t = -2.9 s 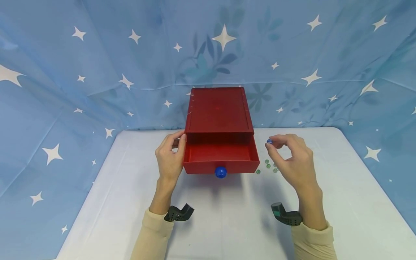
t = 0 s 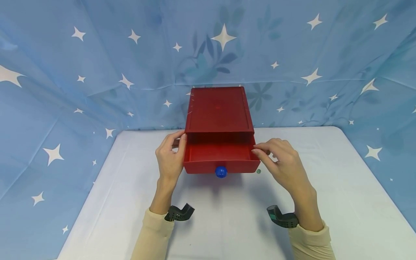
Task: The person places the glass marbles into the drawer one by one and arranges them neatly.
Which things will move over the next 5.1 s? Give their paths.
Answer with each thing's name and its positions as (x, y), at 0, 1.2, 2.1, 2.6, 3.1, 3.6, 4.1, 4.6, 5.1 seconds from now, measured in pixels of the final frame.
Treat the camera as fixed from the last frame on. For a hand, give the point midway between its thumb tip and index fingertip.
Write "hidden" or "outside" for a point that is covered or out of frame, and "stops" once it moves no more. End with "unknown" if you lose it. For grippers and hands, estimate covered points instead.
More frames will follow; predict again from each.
right hand: (257, 151) (264, 147) (265, 145) (264, 146) (263, 146) (263, 146) (266, 145) (268, 146) (269, 149)

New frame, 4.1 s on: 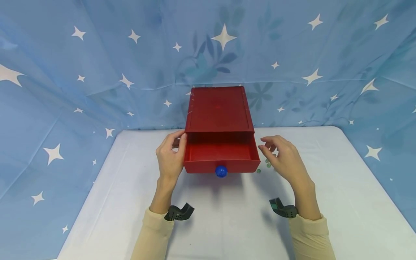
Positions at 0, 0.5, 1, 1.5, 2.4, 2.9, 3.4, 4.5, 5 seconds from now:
right hand: (266, 145) (268, 146) (269, 149) (269, 153) (270, 159) (270, 162) (270, 161) (271, 160) (271, 158)

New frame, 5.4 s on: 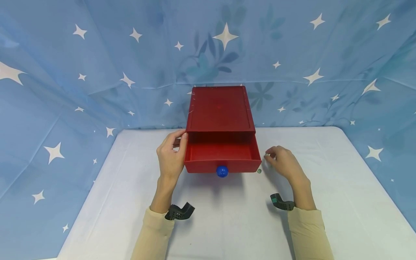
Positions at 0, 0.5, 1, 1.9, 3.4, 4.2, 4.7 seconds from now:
green glass marble: hidden hidden hidden (262, 165) (265, 159) (267, 152) (269, 147)
right hand: (270, 157) (269, 158) (269, 158) (267, 167) (268, 160) (271, 154) (274, 148)

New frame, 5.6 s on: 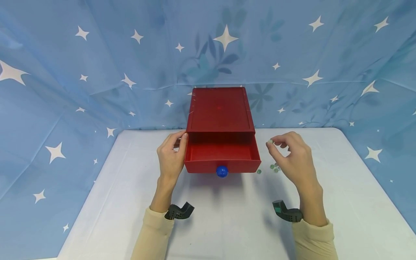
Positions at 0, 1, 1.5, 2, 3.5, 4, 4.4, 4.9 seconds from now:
green glass marble: (270, 142) (257, 147) hidden hidden hidden hidden hidden hidden
right hand: (274, 143) (260, 151) (263, 150) (273, 144) (281, 141) (279, 145) (279, 148) (279, 152)

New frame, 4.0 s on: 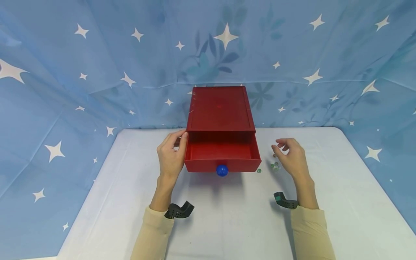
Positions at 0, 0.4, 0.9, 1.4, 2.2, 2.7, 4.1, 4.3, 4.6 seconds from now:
green glass marble: (274, 155) (274, 155) hidden hidden (273, 155) (275, 153) (279, 144) stops
right hand: (279, 144) (279, 147) (279, 151) (279, 155) (279, 156) (280, 153) (282, 143) stops

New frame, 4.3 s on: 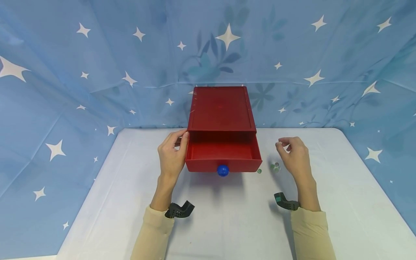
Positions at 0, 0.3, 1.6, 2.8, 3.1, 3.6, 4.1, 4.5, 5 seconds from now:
green glass marble: (280, 143) (281, 141) (284, 136) (281, 137) (274, 139) (262, 143) (256, 147) hidden hidden
right hand: (283, 143) (284, 141) (289, 135) (284, 136) (278, 139) (267, 144) (260, 150) (260, 150) (270, 144)

